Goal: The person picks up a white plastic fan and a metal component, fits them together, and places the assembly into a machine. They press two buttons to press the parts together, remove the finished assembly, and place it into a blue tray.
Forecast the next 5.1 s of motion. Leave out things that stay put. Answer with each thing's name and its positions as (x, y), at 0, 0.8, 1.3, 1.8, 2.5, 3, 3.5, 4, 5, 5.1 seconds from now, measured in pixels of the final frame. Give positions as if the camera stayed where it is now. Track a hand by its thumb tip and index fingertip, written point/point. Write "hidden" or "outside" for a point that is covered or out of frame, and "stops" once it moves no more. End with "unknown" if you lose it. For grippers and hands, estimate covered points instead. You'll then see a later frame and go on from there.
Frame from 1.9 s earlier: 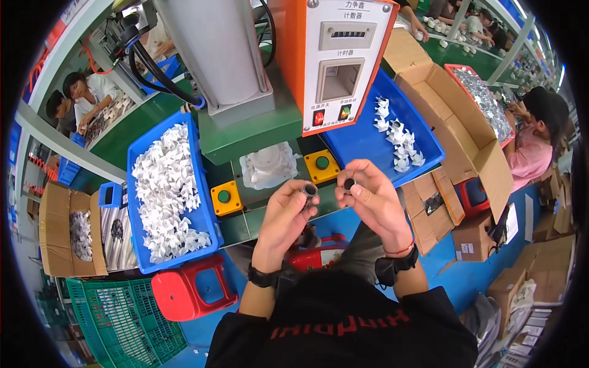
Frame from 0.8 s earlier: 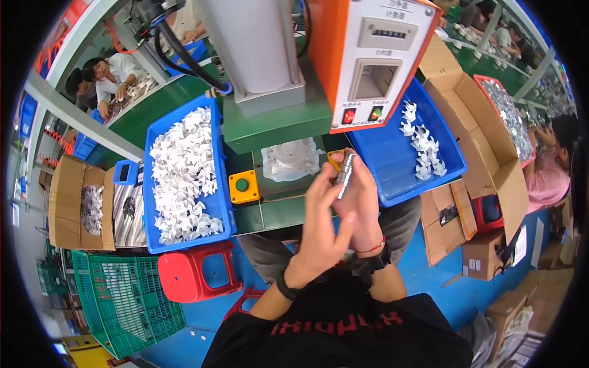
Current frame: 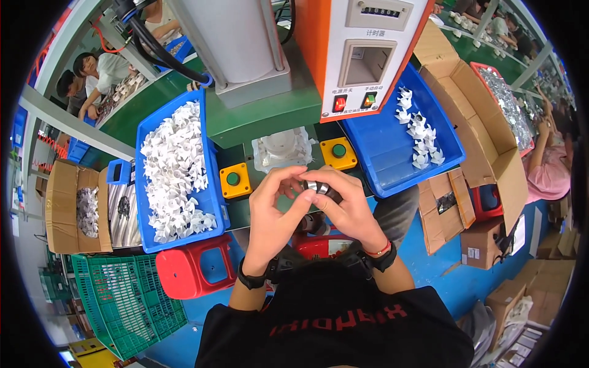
stack of metal rings: (320, 190) hidden hidden hidden (343, 155) (347, 157) (409, 171) (406, 172) (410, 177) (411, 177)
white plastic fan: hidden hidden hidden (177, 188) (285, 148) (283, 149) (280, 149) (276, 148) hidden hidden
left hand: (308, 193)/(304, 171) (260, 147)/(262, 138) (183, 206)/(170, 193) (187, 195)/(171, 181) (287, 158)/(276, 137) (238, 184)/(232, 171) (287, 142)/(274, 130) (283, 142)/(269, 135) (197, 206)/(188, 193) (198, 207)/(189, 193)
right hand: (314, 195)/(309, 173) (350, 186)/(341, 174) (388, 148)/(382, 147) (377, 158)/(375, 150) (345, 159)/(348, 148) (346, 161)/(350, 151) (419, 149)/(418, 143) (424, 153)/(420, 147) stops

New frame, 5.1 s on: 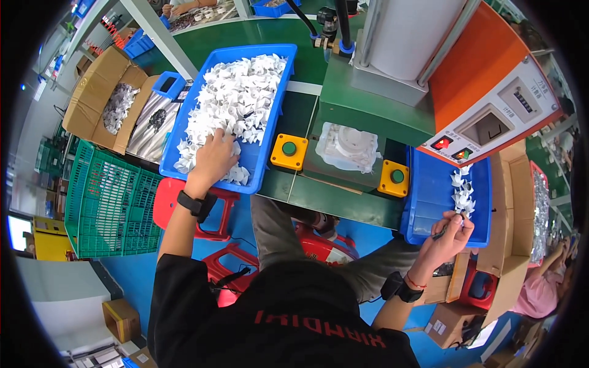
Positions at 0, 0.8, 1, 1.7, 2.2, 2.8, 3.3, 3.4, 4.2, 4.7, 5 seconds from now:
stack of metal rings: (441, 233) (439, 232) (438, 232) (437, 231) (436, 233) (412, 184) (375, 144) (372, 149) (400, 194) (416, 222) (437, 233)
white plastic fan: hidden (207, 133) (205, 134) (200, 129) (266, 130) (361, 149) (352, 144) (352, 144) (352, 144) (354, 144) (347, 144)
left hand: (235, 154)/(233, 137) (204, 126)/(209, 120) (196, 125)/(204, 121) (210, 129)/(204, 119) (271, 137)/(268, 120) (352, 158)/(358, 142) (290, 168)/(290, 158) (285, 167)/(285, 158) (287, 165)/(289, 156) (349, 142)/(342, 129) (362, 142)/(351, 135)

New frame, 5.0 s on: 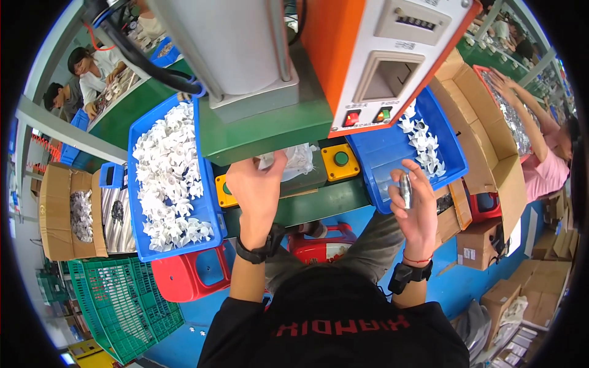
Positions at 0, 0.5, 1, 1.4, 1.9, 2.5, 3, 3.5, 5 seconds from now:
stack of metal rings: (405, 190) (401, 192) (305, 142) (335, 155) (365, 169) (416, 179) (419, 178) (407, 174) (388, 171)
white plastic fan: (270, 160) (326, 160) (409, 166) (409, 166) (409, 166) hidden hidden hidden hidden
left hand: (287, 147)/(273, 146) (340, 162)/(330, 155) (283, 136)/(281, 129) (247, 184)/(239, 178) (254, 170)/(244, 157) (286, 150)/(272, 145) (301, 186)/(297, 172) (193, 199)/(179, 181) (308, 150)/(291, 131)
right hand: (416, 176)/(406, 163) (409, 181)/(402, 167) (279, 139)/(280, 130) (343, 165)/(342, 147) (362, 170)/(362, 152) (405, 170)/(412, 160) (423, 174)/(432, 166) (404, 166)/(415, 157) (376, 167)/(393, 158)

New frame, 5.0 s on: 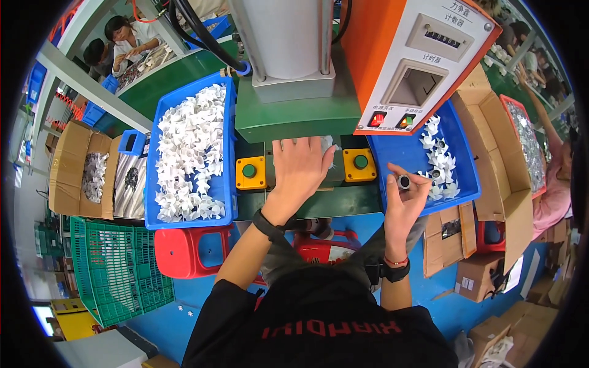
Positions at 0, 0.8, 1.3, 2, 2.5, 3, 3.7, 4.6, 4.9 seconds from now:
stack of metal rings: (404, 182) (328, 139) (365, 159) (412, 188) (434, 192) (353, 149) (365, 163) hidden hidden
white plastic fan: hidden (300, 147) (300, 147) (300, 148) (405, 170) (420, 180) (420, 180) hidden hidden
white plastic fan: hidden (239, 175) hidden hidden hidden hidden (303, 148) (295, 146) (406, 152)
left hand: (331, 149)/(319, 128) (246, 166)/(240, 160) (250, 184)/(250, 179) (301, 147)/(293, 139) (400, 177)/(398, 163) (327, 144)/(329, 129) (262, 183)/(254, 171) (317, 143)/(306, 127) (411, 167)/(400, 138)
right hand: (393, 176)/(410, 171) (310, 140)/(312, 125) (373, 168)/(372, 148) (416, 177)/(417, 169) (443, 190)/(446, 181) (343, 148)/(344, 135) (357, 162)/(364, 142) (420, 169)/(411, 164) (447, 184)/(442, 176)

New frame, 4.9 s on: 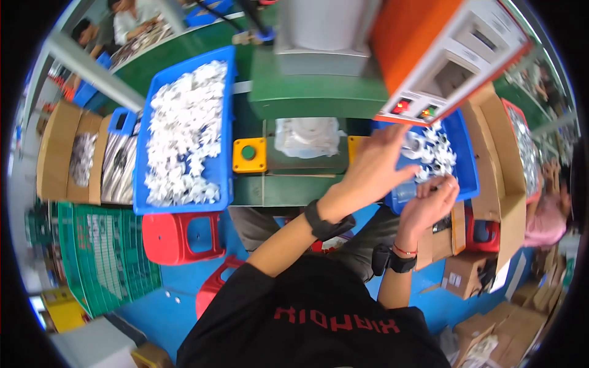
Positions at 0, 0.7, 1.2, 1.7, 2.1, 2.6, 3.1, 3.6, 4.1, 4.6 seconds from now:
stack of metal rings: hidden (431, 180) (430, 178) (429, 179) (394, 156) (337, 124) (367, 144) (402, 160) hidden hidden
white plastic fan: hidden hidden (208, 142) (221, 129) (310, 124) (313, 128) (313, 128) (313, 128) (340, 135) hidden
white plastic fan: hidden hidden hidden (195, 130) (223, 130) (258, 131) (250, 168) (270, 141) (317, 147) (310, 135)
left hand: (419, 159)/(410, 129) (218, 163)/(222, 141) (219, 144)/(215, 134) (214, 123)/(214, 118) (307, 113)/(305, 102) (278, 128)/(269, 124) (255, 170)/(254, 156) (285, 142)/(283, 129) (337, 141)/(322, 131) (327, 131)/(307, 123)
right hand: (451, 180)/(446, 171) (443, 173)/(445, 158) (441, 170)/(442, 156) (440, 169)/(440, 158) (424, 165)/(429, 156) (323, 123)/(334, 111) (358, 142)/(368, 123) (396, 160)/(407, 142) (437, 174)/(442, 170) (428, 166)/(434, 159)

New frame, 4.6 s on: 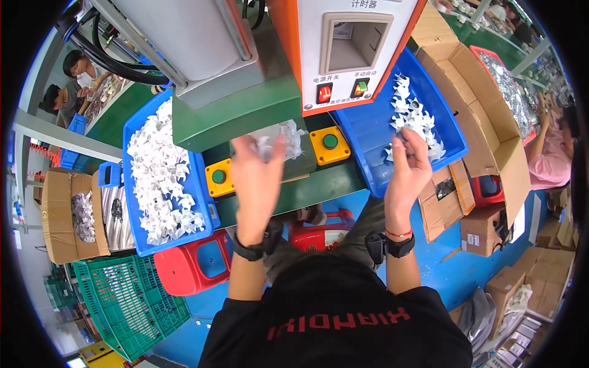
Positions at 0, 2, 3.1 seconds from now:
left hand: (281, 136)/(261, 134) (254, 130)/(240, 120) (422, 175)/(422, 154)
right hand: (399, 139)/(403, 130) (480, 131)/(480, 127) (472, 154)/(476, 151)

